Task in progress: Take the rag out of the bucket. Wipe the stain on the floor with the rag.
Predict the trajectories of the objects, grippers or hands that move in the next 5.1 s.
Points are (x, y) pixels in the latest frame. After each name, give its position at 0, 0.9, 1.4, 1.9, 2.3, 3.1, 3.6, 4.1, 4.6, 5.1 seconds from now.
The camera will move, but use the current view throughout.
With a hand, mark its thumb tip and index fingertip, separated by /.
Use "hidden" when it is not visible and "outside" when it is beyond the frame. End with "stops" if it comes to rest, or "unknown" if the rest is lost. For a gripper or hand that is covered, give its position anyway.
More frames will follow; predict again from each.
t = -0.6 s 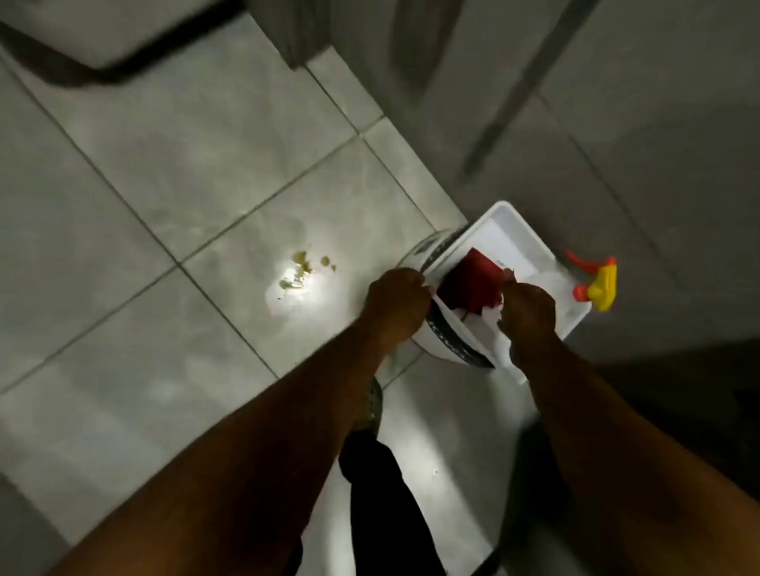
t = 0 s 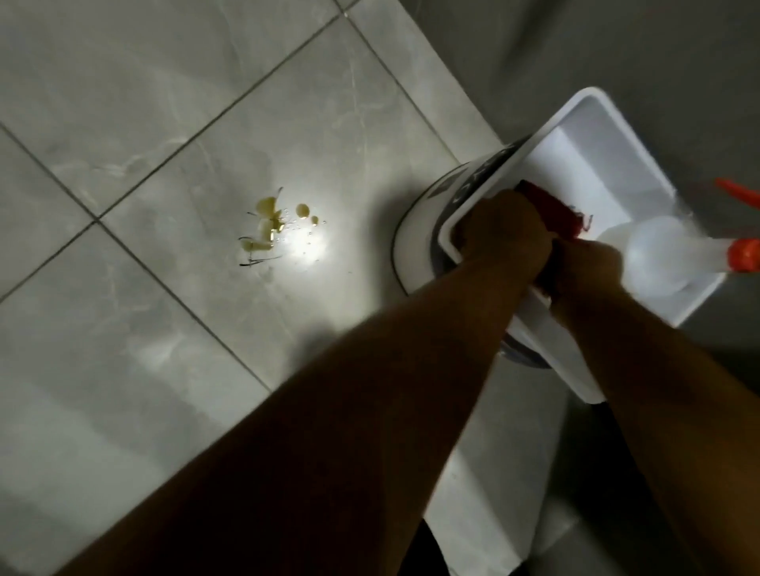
red rag: (550, 214) (205, 240) (238, 242) (291, 239) (217, 250) (189, 237) (307, 202) (181, 239) (301, 212) (254, 206)
left hand: (527, 219)/(512, 227) (191, 259)/(188, 248) (152, 304)/(114, 275) (151, 312)/(110, 279) (166, 294)/(124, 263) (150, 288)/(106, 256) (135, 287)/(88, 256) (150, 292)/(104, 261) (144, 282)/(95, 253) (145, 282)/(94, 251)
right hand: (548, 243)/(543, 247) (227, 221)/(236, 205) (232, 256)/(250, 234) (282, 267)/(297, 236) (214, 277)/(220, 252) (196, 277)/(194, 243) (276, 205)/(308, 186) (205, 278)/(193, 244) (249, 196)/(307, 199) (254, 250)/(264, 207)

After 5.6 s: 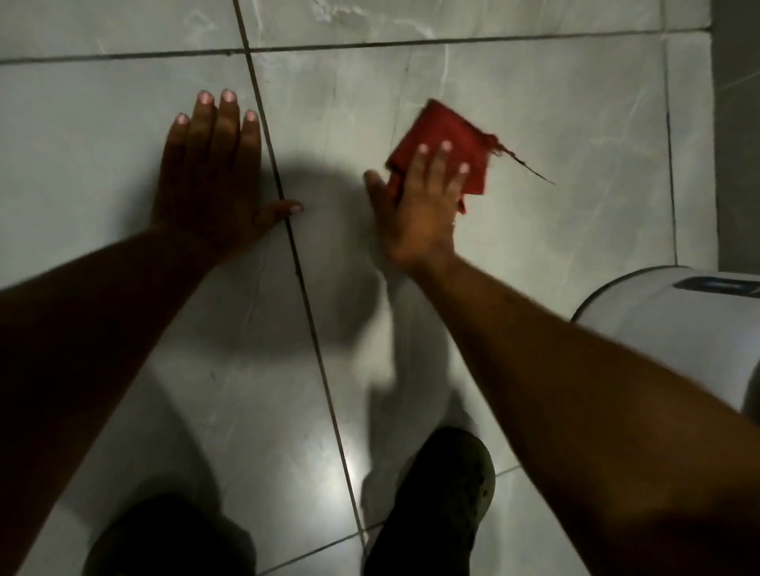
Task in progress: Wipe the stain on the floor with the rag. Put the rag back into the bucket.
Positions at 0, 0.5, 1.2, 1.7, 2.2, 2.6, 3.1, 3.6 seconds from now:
red rag: (439, 152) (537, 259) (544, 277) (364, 239) (545, 170) (420, 188) (416, 195) outside
left hand: (297, 201)/(250, 110) (308, 201)/(253, 111) (303, 204)/(252, 110) (282, 199)/(219, 111) (292, 195)/(226, 101) (316, 202)/(254, 113) (393, 218)/(375, 209) outside
right hand: (377, 180)/(430, 154) (477, 218)/(530, 244) (488, 260)/(533, 270) (337, 307)/(349, 258) (491, 156)/(528, 158) (376, 239)/(402, 193) (427, 214)/(427, 219) outside

